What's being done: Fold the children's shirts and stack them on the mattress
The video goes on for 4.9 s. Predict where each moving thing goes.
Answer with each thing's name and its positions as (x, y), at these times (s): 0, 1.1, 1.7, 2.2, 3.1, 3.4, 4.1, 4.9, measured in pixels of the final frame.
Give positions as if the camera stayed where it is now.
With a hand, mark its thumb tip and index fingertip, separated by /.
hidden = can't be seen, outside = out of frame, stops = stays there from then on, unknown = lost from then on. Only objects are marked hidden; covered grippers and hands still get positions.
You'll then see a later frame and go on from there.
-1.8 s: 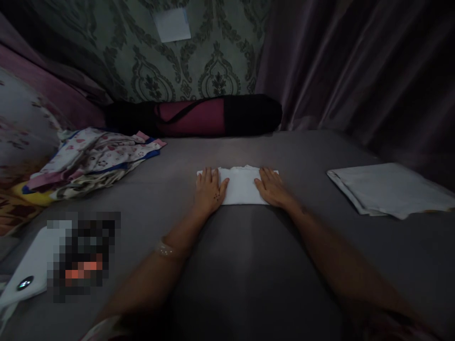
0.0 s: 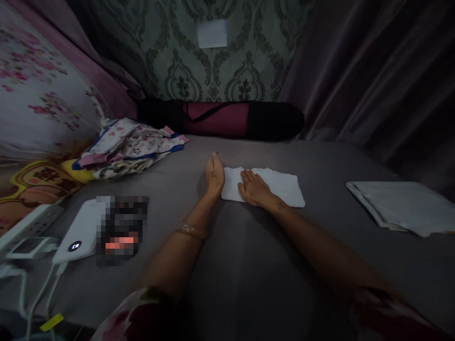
folded white children's shirt: (260, 187) (260, 187) (260, 187) (260, 187) (260, 186) (262, 184) (282, 180) (264, 184)
left hand: (213, 153)/(218, 150) (255, 178)/(254, 169) (247, 180)/(242, 172) (240, 176)/(232, 168) (232, 173)/(231, 171) (235, 169)/(234, 168) (244, 155)/(240, 156) (229, 175)/(236, 177)
right hand: (239, 183)/(242, 172) (258, 184)/(258, 172) (264, 184)/(265, 173) (276, 179)/(277, 172) (285, 175)/(282, 174) (289, 173)/(284, 172) (325, 168)/(315, 168) (306, 188)/(291, 187)

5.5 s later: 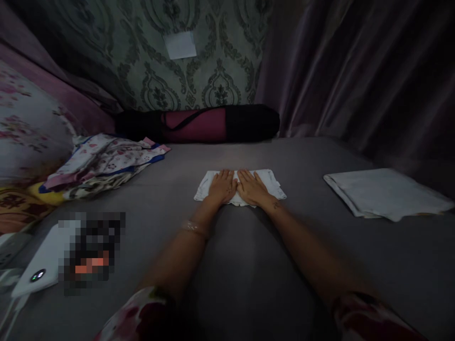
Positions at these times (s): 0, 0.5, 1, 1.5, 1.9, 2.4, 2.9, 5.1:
folded white children's shirt: (239, 187) (239, 187) (239, 187) (239, 187) (239, 187) (239, 187) (239, 187) (259, 186)
left hand: (236, 180)/(234, 172) (236, 179)/(236, 168) (242, 182)/(238, 173) (223, 176)/(216, 171) (218, 173)/(213, 170) (208, 166)/(206, 167) (201, 163)/(203, 167) (248, 167)/(237, 167)
right hand: (239, 184)/(238, 172) (246, 179)/(245, 166) (250, 180)/(252, 170) (258, 179)/(261, 172) (249, 177)/(254, 167) (229, 179)/(235, 170) (218, 181)/(224, 172) (291, 185)/(291, 182)

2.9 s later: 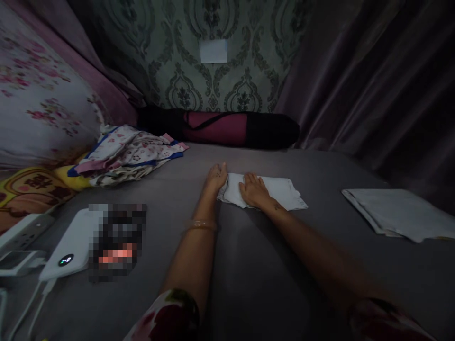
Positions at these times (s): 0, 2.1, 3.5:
folded white children's shirt: (260, 191) (298, 196) (423, 212)
left hand: (223, 163)/(222, 168) (278, 172)/(266, 171) (393, 210)/(384, 208)
right hand: (239, 183)/(244, 175) (314, 194)/(315, 192) outside

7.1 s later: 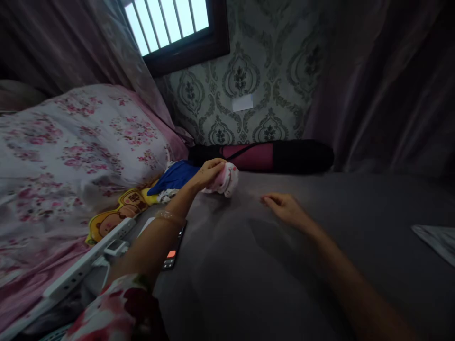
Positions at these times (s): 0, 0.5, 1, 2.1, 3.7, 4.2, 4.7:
pink heart-print long-sleeve shirt: (223, 179) (279, 202) (309, 230) (307, 216) (325, 168) (304, 162) (318, 173)
left hand: (227, 164)/(228, 166) (273, 179)/(275, 178) (300, 201)/(301, 200) (272, 187)/(266, 188) (284, 127)/(278, 132) (272, 119)/(267, 122) (267, 130)/(261, 137)
right hand: (264, 198)/(259, 199) (296, 182)/(302, 187) (307, 208)/(303, 203) (328, 201)/(333, 207) unknown

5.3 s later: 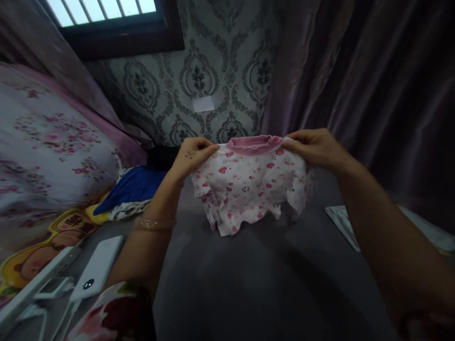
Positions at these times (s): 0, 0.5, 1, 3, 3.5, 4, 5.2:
pink heart-print long-sleeve shirt: (250, 185) (256, 180) (247, 257) (240, 237) (240, 234) hidden (239, 232)
left hand: (217, 146)/(215, 151) (200, 138)/(203, 132) (195, 170)/(199, 163) (250, 196)/(253, 197) (263, 202)/(260, 195) (267, 206)/(263, 194) (263, 209)/(263, 196)
right hand: (281, 143)/(279, 146) (296, 144)/(292, 142) unknown

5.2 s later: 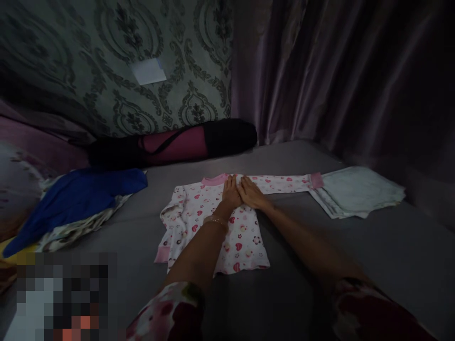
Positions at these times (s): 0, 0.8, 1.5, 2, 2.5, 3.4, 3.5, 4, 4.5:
left hand: (244, 193)/(242, 179) (246, 198)/(242, 184) (156, 225)/(157, 223) (167, 217)/(163, 218) (172, 218)/(167, 224) (133, 222)/(136, 221) (141, 224)/(140, 227) (131, 212)/(126, 210) (97, 197)/(99, 194)
right hand: (237, 186)/(239, 179) (276, 182)/(282, 177) (262, 182)/(264, 176) (194, 190)/(201, 180) (193, 192)/(196, 181) (181, 199)/(185, 187) stops

